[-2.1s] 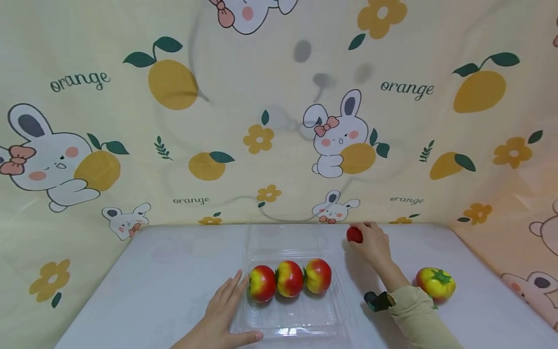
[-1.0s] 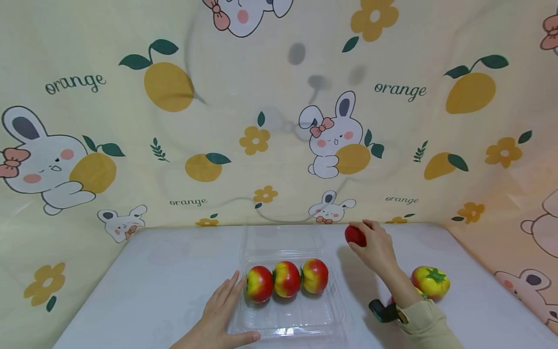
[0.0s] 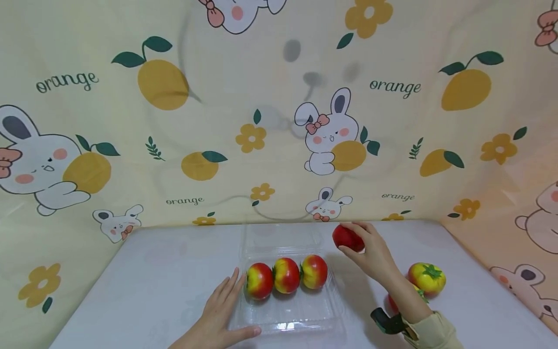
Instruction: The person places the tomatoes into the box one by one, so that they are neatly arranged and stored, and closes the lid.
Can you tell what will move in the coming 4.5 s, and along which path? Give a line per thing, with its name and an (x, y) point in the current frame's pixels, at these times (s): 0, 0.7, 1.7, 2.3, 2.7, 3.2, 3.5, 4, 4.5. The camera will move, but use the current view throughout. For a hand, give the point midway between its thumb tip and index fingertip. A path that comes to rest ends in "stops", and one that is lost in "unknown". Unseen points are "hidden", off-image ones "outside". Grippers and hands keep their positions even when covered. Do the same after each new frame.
red and yellow tomato: (348, 238) (340, 242) (322, 251) (312, 257) (305, 263) (293, 271) (288, 278) (279, 289) (272, 293)
right hand: (346, 236) (342, 239) (327, 248) (316, 254) (309, 258) (299, 267) (293, 274) (283, 284) (276, 289)

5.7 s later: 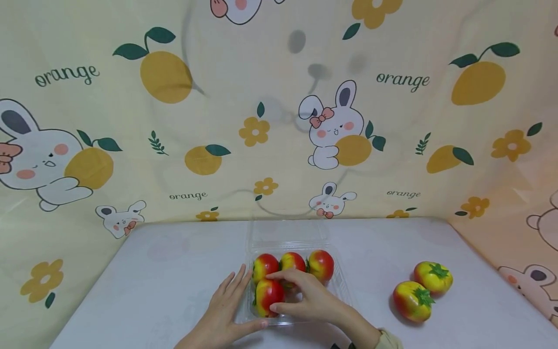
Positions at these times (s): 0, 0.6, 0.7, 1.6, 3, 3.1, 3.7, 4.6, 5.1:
right hand: (274, 292) (275, 291) (276, 290) (298, 286) (329, 286) (332, 286) (350, 283) (380, 280) (396, 281)

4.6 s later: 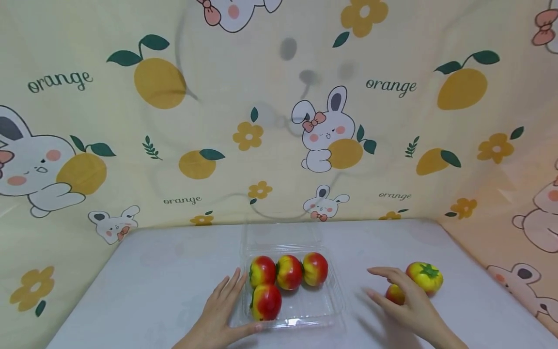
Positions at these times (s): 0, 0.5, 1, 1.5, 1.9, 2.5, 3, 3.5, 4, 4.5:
red and yellow tomato: (399, 296) (399, 296) (403, 299) (391, 297) (387, 296) (379, 294) (372, 279) (362, 273) (348, 272) (328, 276)
right hand: (372, 281) (388, 282) (396, 287) (396, 292) (392, 292) (380, 288) (377, 275) (369, 269) (354, 269) (333, 273)

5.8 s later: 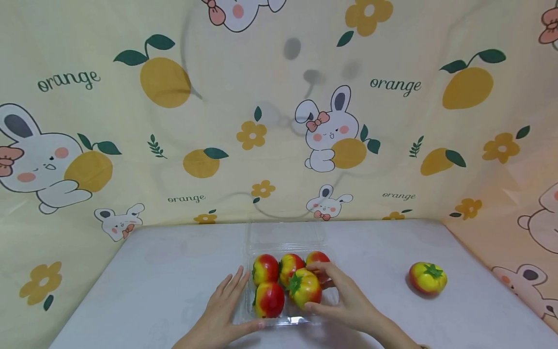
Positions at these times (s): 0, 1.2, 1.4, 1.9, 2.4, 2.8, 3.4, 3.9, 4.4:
red and yellow tomato: (304, 288) (296, 299) stops
right hand: (311, 285) (300, 291) (299, 292) (305, 292) (321, 285) (330, 281) (346, 274) (361, 269) (377, 266)

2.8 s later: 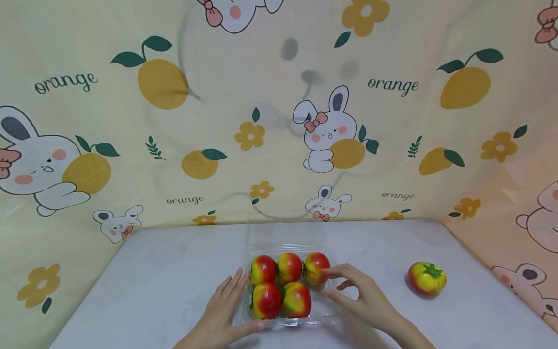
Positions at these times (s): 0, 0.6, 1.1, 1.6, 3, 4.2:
red and yellow tomato: (427, 278) (427, 278) (427, 278) (427, 278) (427, 276) (414, 273)
right hand: (329, 281) (345, 275) (360, 270) (376, 267) (432, 266) (418, 265)

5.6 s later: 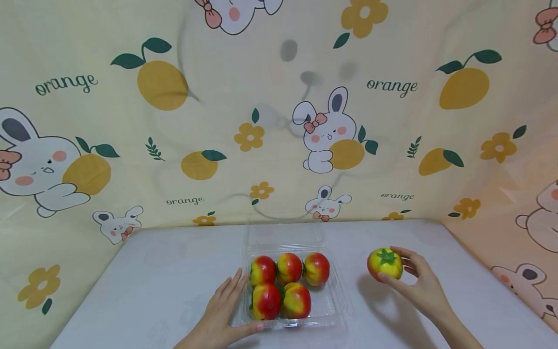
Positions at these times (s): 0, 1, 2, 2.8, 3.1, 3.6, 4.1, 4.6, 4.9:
red and yellow tomato: (385, 265) (363, 270) (338, 282) (328, 292) (327, 294) stops
right hand: (389, 260) (366, 267) (342, 281) (327, 292) (330, 288) (328, 293) (328, 289) (335, 255) (335, 242)

